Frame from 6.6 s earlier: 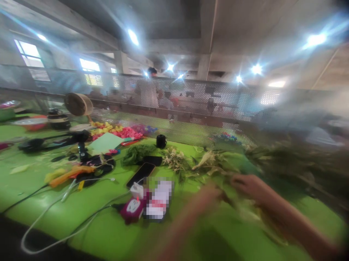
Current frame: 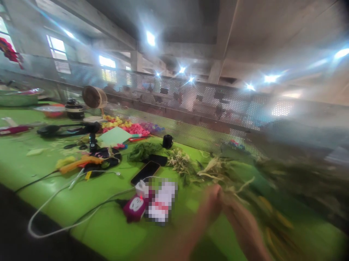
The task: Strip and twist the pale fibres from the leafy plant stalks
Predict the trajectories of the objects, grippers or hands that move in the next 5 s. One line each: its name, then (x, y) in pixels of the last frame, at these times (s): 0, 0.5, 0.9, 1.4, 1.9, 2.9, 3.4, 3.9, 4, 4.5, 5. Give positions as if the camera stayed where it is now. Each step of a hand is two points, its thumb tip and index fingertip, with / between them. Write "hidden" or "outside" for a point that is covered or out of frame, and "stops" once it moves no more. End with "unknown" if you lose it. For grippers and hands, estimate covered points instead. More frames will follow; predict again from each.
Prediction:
leafy stalk with thin pale fibres: (230, 190) (226, 183) (226, 185) (231, 192) (231, 195) (224, 200) stops
left hand: (221, 194)/(221, 200) (217, 187)/(218, 189) (219, 190)/(220, 189) (227, 197)/(227, 198) (223, 206)/(229, 203) (217, 206)/(221, 204) (217, 214)/(221, 216) (221, 203)/(221, 202) (219, 206)/(221, 202) (215, 213)/(223, 215) (217, 212)/(219, 212)

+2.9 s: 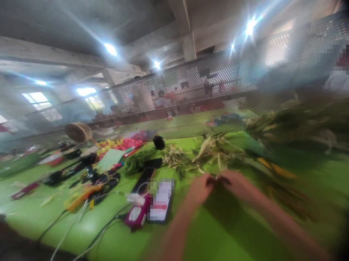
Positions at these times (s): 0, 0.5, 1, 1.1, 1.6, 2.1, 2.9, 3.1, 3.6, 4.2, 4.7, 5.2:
left hand: (212, 186)/(216, 183) (213, 194)/(218, 194) (214, 182)/(215, 181) (213, 186)/(215, 182) (211, 194)/(220, 193) (213, 192)/(217, 191) (213, 198)/(221, 195) (214, 198)/(221, 195) (215, 191)/(219, 191) (217, 180)/(216, 181) (216, 186)/(219, 184) (219, 181)/(219, 183)
right hand: (226, 182)/(221, 186) (227, 186)/(221, 189) (228, 186)/(220, 187) (228, 186)/(220, 187) (227, 186)/(220, 188) (228, 186)/(220, 187) (227, 187)/(221, 189) (227, 186)/(221, 189) (229, 186)/(221, 188) (228, 184)/(221, 183) (221, 180)/(219, 181) (223, 170)/(221, 160)

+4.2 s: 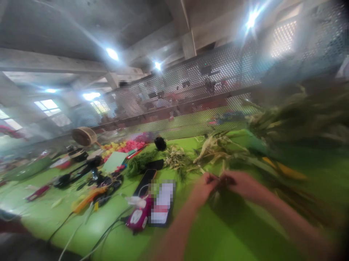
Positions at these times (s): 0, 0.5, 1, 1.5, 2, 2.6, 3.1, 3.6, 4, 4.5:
leafy stalk with thin pale fibres: (220, 181) (218, 178) (219, 176) (217, 175) (215, 176) (214, 175) stops
left hand: (218, 182)/(217, 182) (218, 188)/(220, 185) (220, 182)/(221, 184) (216, 180)/(217, 181) (215, 185)/(215, 180) (213, 183)/(217, 179) (214, 179)/(217, 178) (213, 178)/(215, 177) (207, 175)/(207, 177) (207, 174)/(206, 177)
right hand: (230, 186)/(223, 185) (222, 182)/(220, 182) (223, 172)/(222, 161) (221, 180)/(222, 183) (221, 181)/(219, 180) (221, 183)/(217, 182) (220, 181)/(217, 181) (220, 180)/(217, 177) (224, 175)/(226, 180) (223, 177)/(227, 182)

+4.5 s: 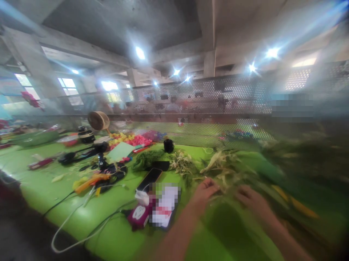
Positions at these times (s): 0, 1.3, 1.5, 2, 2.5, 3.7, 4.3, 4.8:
left hand: (221, 186)/(217, 190) (233, 200)/(229, 198) (230, 197)/(226, 196) (226, 195)/(222, 194) (226, 199)/(225, 196) (229, 194)/(227, 195) stops
right hand: (234, 194)/(238, 200) (232, 193)/(230, 195) (232, 197)/(228, 190) (231, 200)/(229, 203) (230, 199)/(226, 197) (233, 198)/(230, 198) (234, 199)/(229, 196) (237, 194)/(232, 189)

